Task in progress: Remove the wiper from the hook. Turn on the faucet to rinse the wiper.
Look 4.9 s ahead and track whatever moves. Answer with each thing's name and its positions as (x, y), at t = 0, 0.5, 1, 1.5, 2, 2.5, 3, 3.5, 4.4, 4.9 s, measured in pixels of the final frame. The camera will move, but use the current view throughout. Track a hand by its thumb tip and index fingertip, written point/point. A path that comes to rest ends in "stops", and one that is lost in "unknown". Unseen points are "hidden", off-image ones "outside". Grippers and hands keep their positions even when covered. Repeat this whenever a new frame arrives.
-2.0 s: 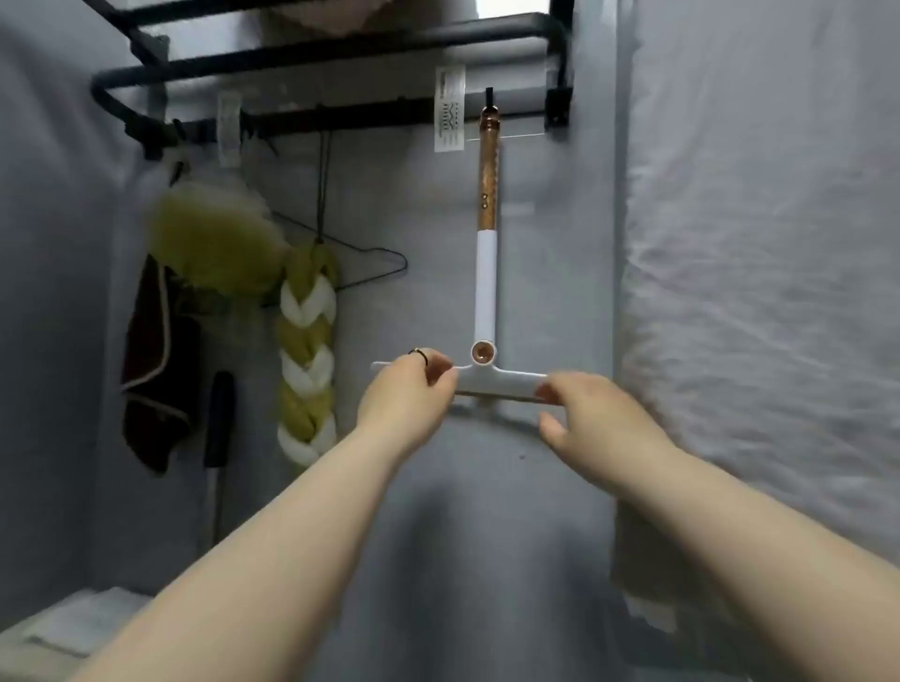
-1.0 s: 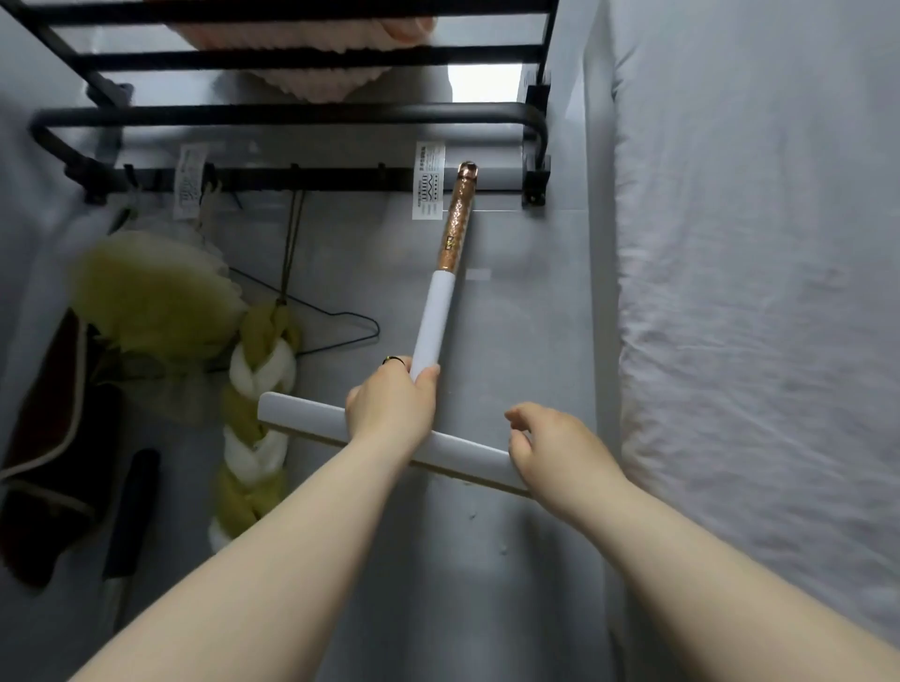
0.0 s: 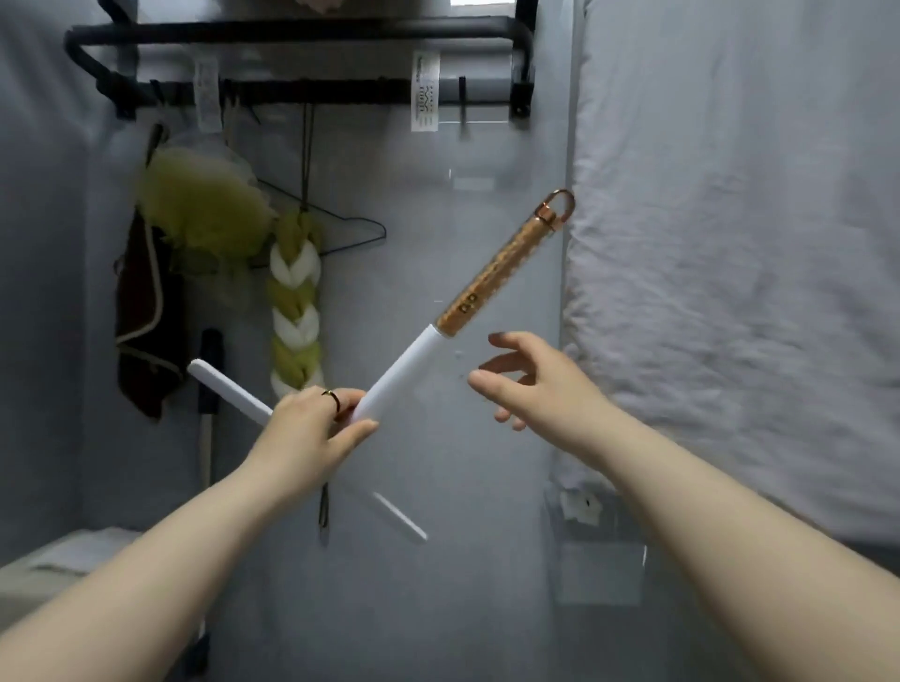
white squeegee with copper handle: (387, 391) outside outside outside outside outside outside outside outside outside
left hand: (375, 411)/(376, 398) outside outside outside outside outside outside outside outside outside
right hand: (461, 371)/(474, 335) (787, 671)/outside outside outside outside outside outside outside outside outside

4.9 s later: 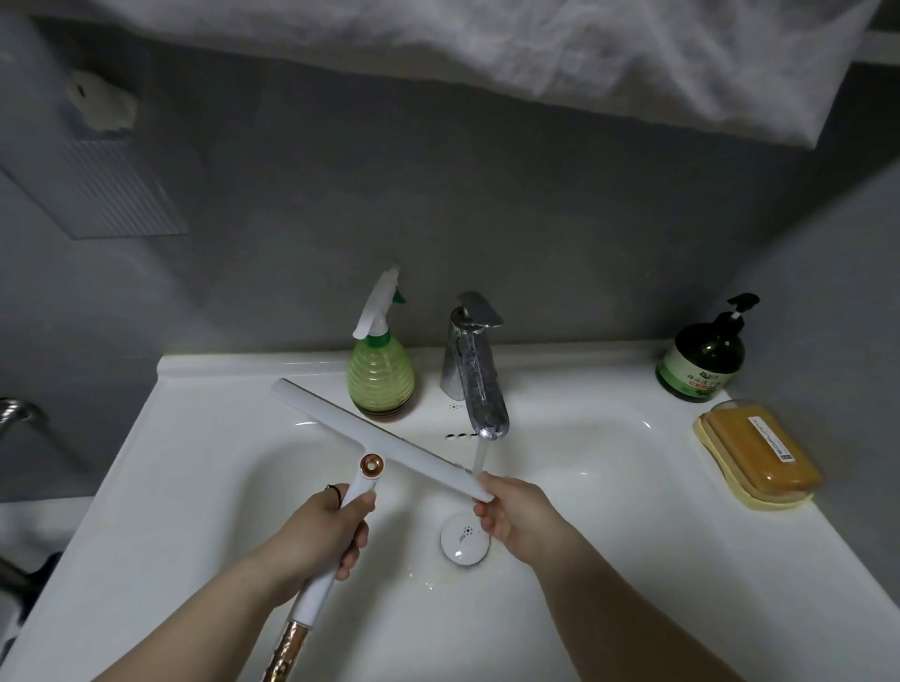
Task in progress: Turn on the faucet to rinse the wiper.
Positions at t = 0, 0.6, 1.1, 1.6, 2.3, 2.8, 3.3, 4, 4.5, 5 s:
white squeegee with copper handle: (363, 481) (365, 487) (367, 485) (373, 487) (392, 497) (396, 506) (409, 512) (436, 491) (439, 491) (432, 506)
left hand: (371, 491)/(364, 513) (373, 493)/(368, 519) (375, 491)/(367, 516) (380, 497)/(372, 520) (396, 504)/(392, 532) (402, 507)/(394, 542) (407, 500)/(404, 547) (438, 489)/(435, 529) (439, 488)/(436, 529) (432, 496)/(418, 531)
right hand: (475, 475)/(474, 483) (466, 474)/(463, 476) (457, 464)/(476, 491) (463, 462)/(462, 484) (461, 463)/(472, 492) (458, 456)/(464, 489) (446, 462)/(432, 485) (468, 454)/(484, 480) (475, 441)/(501, 477) (472, 460)/(464, 481)

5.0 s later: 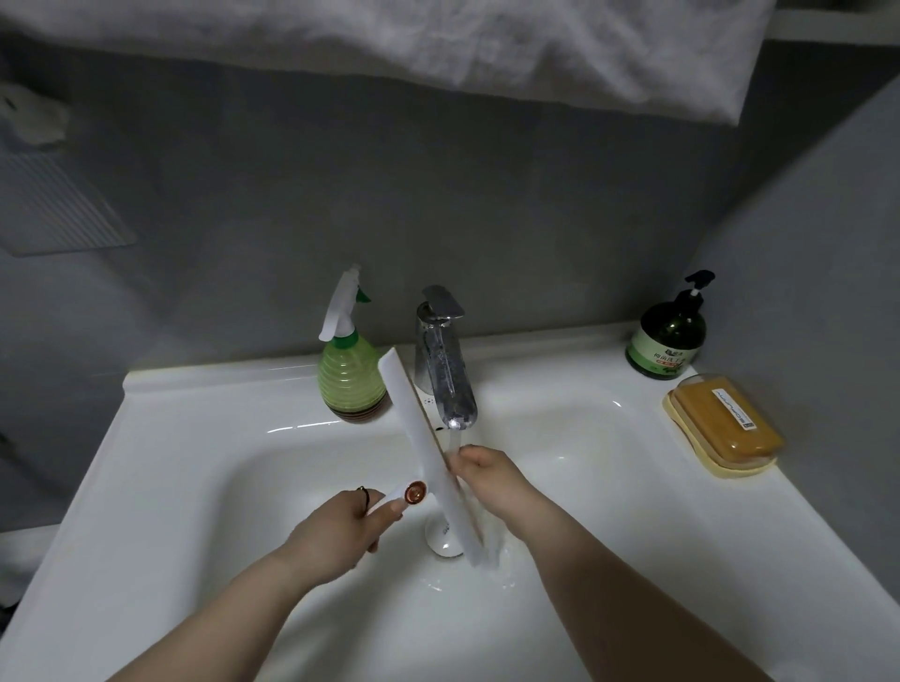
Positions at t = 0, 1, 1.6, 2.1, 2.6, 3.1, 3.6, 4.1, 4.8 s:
white squeegee with copper handle: (406, 499) (391, 511) (413, 519) (431, 524) (450, 537) (446, 535) (425, 519) (410, 520) (364, 506)
left hand: (406, 489)/(394, 526) (395, 527)/(374, 538) (420, 537)/(397, 545) (438, 544)/(414, 545) (454, 559)/(436, 557) (451, 552)/(435, 549) (430, 534)/(418, 539) (416, 531)/(402, 538) (370, 512)/(365, 521)
right hand: (445, 451)/(438, 473) (434, 481)/(452, 503) (433, 472)/(446, 485) (428, 468)/(462, 475) (426, 443)/(424, 450) (428, 472)/(427, 475) (427, 458)/(445, 482) (431, 476)/(440, 488) (461, 483)/(459, 487)

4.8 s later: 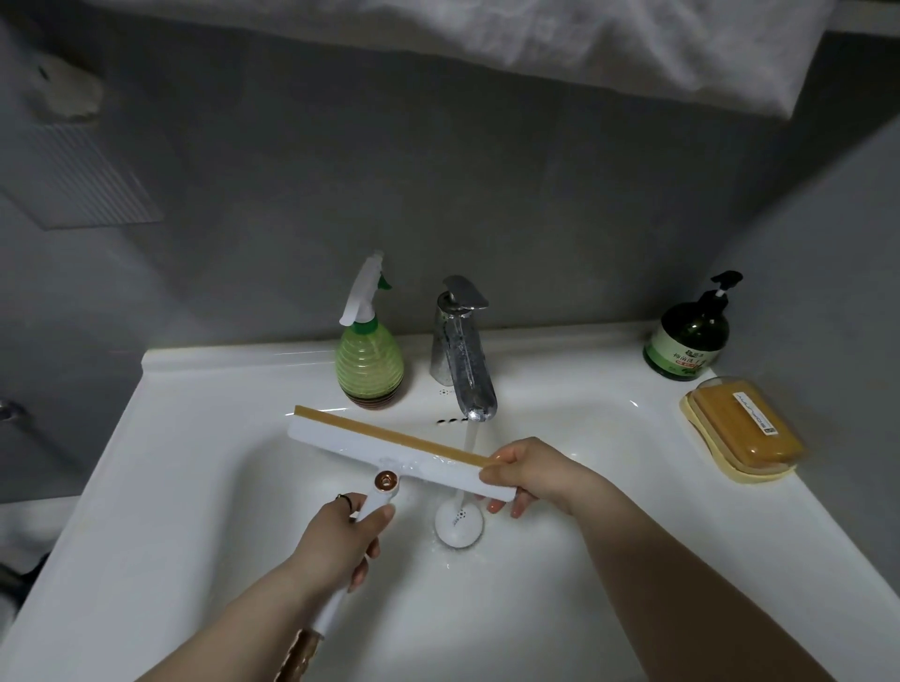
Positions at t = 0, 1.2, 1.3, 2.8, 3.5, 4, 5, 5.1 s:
white squeegee with copper handle: (380, 494) (364, 489) (366, 492) (451, 506) (462, 523) (464, 533) (438, 521) (434, 523)
left hand: (385, 499)/(379, 508) (372, 495)/(366, 500) (375, 498)/(370, 502) (437, 531)/(416, 549) (442, 547)/(420, 558) (443, 557)/(423, 564) (416, 549)/(398, 567) (413, 550)/(389, 570)
right hand: (477, 475)/(475, 479) (456, 463)/(446, 472) (457, 475)/(452, 480) (459, 438)/(484, 464) (455, 433)/(452, 431) (448, 422)/(452, 436) (451, 457)/(444, 472) (456, 475)/(434, 482)

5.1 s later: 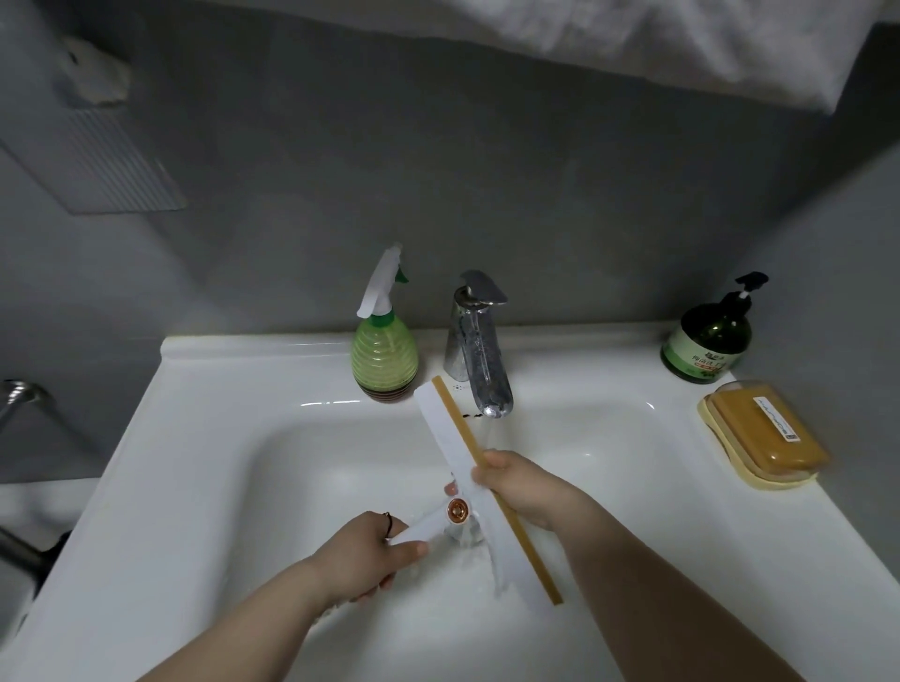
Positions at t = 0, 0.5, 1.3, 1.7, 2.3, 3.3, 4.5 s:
white squeegee with copper handle: (446, 518) (438, 493) (417, 477) (411, 476) (404, 456) (413, 476) (460, 511)
left hand: (425, 544)/(401, 562) (421, 518)/(401, 544) (400, 503)/(388, 524) (395, 501)/(385, 518) (385, 483)/(377, 502) (394, 504)/(380, 525) (456, 513)/(444, 506)
right hand: (469, 471)/(446, 476) (474, 478)/(465, 485) (487, 484)/(479, 489) (494, 491)/(484, 506) (479, 467)/(471, 469) (455, 452)/(452, 471) (471, 442)/(492, 468)

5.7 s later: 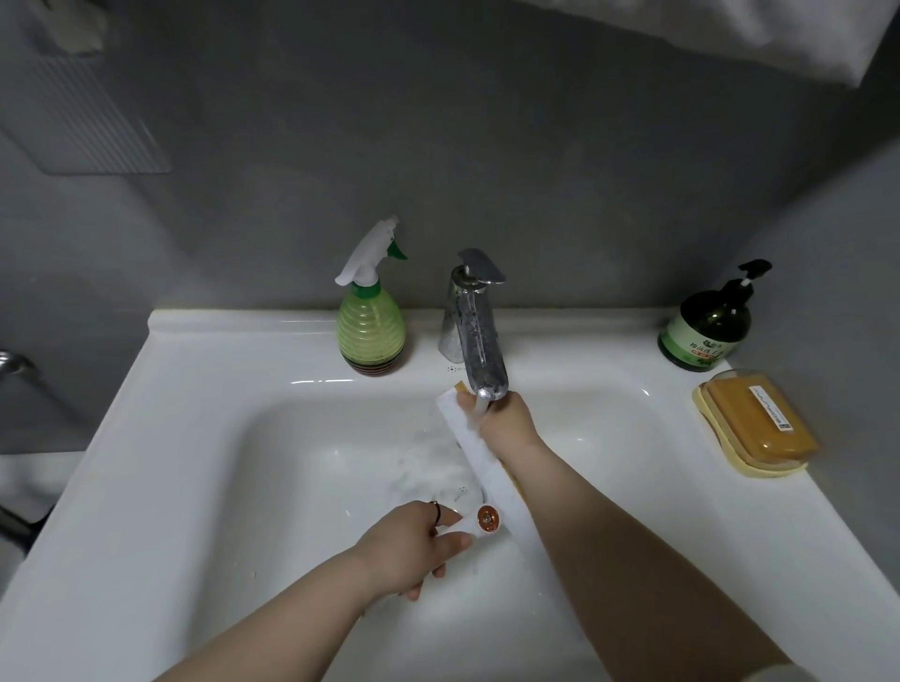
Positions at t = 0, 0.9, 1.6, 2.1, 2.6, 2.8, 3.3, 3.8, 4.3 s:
white squeegee with copper handle: (477, 523) (462, 506) (452, 479) (445, 489) (419, 487) (402, 486) (423, 477) (452, 466) (456, 459)
left hand: (471, 529)/(470, 528) (454, 510)/(437, 539) (443, 488)/(424, 511) (436, 493)/(416, 534) (406, 487)/(412, 522) (384, 497)/(381, 528) (405, 504)/(416, 481) (440, 501)/(437, 480) (435, 497)/(429, 488)
right hand: (459, 389)/(475, 417) (454, 416)/(444, 422) (465, 434)/(465, 455) (457, 446)/(462, 462) (468, 461)/(461, 467) (463, 467)/(442, 458) (488, 454)/(484, 472) (504, 451)/(484, 439) (498, 429)/(490, 429)

